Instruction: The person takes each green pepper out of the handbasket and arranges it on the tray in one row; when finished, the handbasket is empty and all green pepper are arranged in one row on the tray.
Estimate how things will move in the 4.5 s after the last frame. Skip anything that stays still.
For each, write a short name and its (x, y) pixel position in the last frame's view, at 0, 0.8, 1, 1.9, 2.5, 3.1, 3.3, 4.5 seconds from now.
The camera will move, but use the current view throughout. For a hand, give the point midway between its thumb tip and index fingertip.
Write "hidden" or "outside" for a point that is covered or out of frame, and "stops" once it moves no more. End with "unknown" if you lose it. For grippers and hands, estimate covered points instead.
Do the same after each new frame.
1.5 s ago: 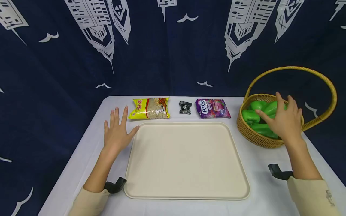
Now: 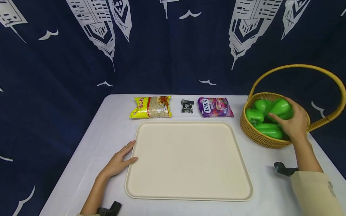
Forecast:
green bell pepper: (279, 110) (278, 112) (278, 113) (276, 115) (266, 112) (197, 120) (180, 125) (138, 128)
right hand: (283, 105) (282, 106) (283, 106) (281, 112) (269, 112) (199, 119) (182, 124) (139, 124)

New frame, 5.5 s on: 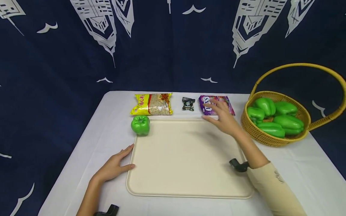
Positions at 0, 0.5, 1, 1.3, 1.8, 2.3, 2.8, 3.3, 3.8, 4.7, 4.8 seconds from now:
green bell pepper: (289, 124) (289, 124) (288, 123) (287, 124) (287, 124) (287, 121) (291, 115) (286, 114) (283, 113) (278, 111) (276, 111)
right hand: (207, 111) (285, 112) (292, 115) (290, 117) (290, 119) (292, 117) (298, 111) (292, 112) (288, 111) (281, 111) (281, 111)

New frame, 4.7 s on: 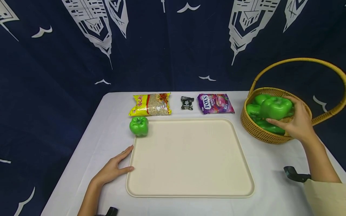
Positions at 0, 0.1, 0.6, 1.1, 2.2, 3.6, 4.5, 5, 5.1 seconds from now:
green bell pepper: (276, 109) (275, 109) (257, 111) (226, 111) (163, 125) (156, 123) stops
right hand: (281, 108) (281, 108) (262, 110) (231, 110) (165, 122) (163, 121) (264, 112) (282, 122) (282, 123)

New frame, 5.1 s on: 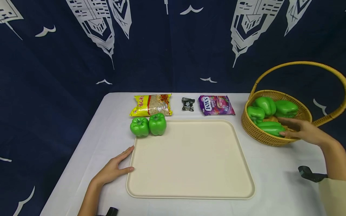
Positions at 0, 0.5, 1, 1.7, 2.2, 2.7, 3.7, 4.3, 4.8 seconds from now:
green bell pepper: (271, 128) (272, 128) (273, 127) (281, 121) (272, 117) (252, 117) (186, 125) (184, 127) (178, 125)
right hand: (282, 125) (281, 126) (281, 125) (289, 117) (279, 113) (251, 115) (186, 125) (186, 126) (181, 123)

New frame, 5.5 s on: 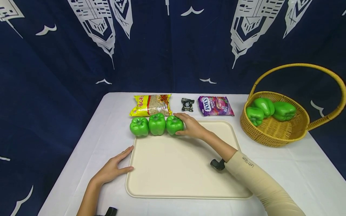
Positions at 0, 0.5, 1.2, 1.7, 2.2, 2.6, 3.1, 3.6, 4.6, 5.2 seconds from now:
green bell pepper: (255, 116) (255, 116) (255, 116) (256, 115) (256, 116) (257, 117) (262, 117) (266, 116) (260, 112) (224, 113)
right hand: (178, 124) (182, 123) (247, 113) (259, 115) (259, 117) (262, 115) (271, 112) (276, 112) (269, 110) (233, 111)

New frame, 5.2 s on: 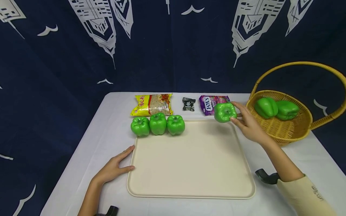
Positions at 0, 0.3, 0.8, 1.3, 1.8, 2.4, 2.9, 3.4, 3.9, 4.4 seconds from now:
green bell pepper: (225, 112) (212, 115) (200, 122) (197, 127) stops
right hand: (234, 110) (220, 113) (207, 119) (204, 121) (201, 121) (200, 121) (213, 117) (265, 102) (271, 98) (267, 100)

